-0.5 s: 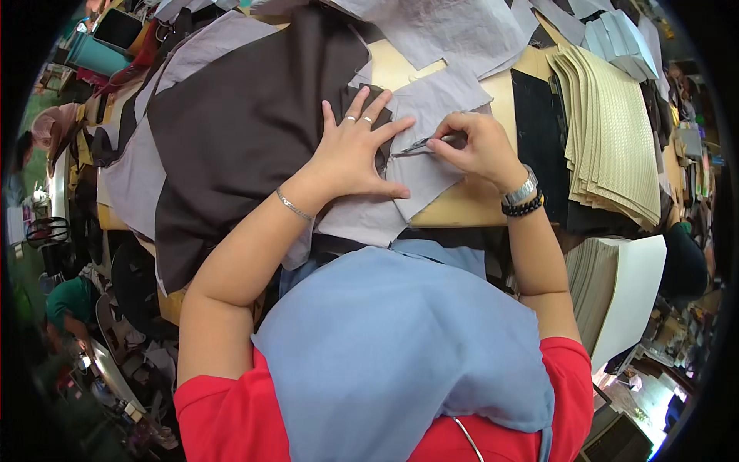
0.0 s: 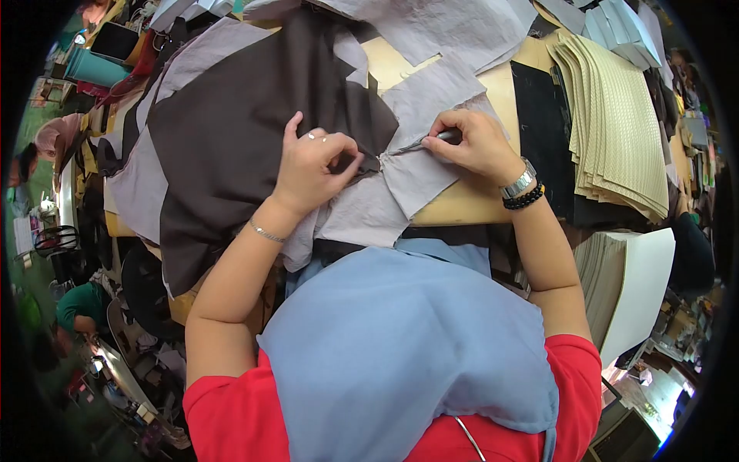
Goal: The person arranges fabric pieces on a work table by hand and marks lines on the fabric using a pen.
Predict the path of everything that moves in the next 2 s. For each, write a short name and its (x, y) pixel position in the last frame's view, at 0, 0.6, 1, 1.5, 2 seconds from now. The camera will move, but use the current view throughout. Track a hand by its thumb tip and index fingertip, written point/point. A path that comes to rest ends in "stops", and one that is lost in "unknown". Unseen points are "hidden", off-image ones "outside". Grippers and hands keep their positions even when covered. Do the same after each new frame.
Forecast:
small dark metal thread snips: (432, 140) (423, 145) (445, 143) (459, 148) (483, 146)
dark brown fabric piece: (245, 129) (243, 132) (242, 128) (244, 130) (256, 140)
light grey fabric piece: (413, 169) (413, 169) (416, 167) (414, 169) (443, 167)
left hand: (354, 161)/(357, 152) (395, 187)/(391, 124) (396, 189)/(393, 122) (369, 175)/(359, 174) (423, 166)/(409, 122)
right hand: (428, 144)/(438, 139) (425, 146)/(435, 143) (434, 150)/(441, 149) (445, 153)/(452, 148) (472, 150)/(479, 145)

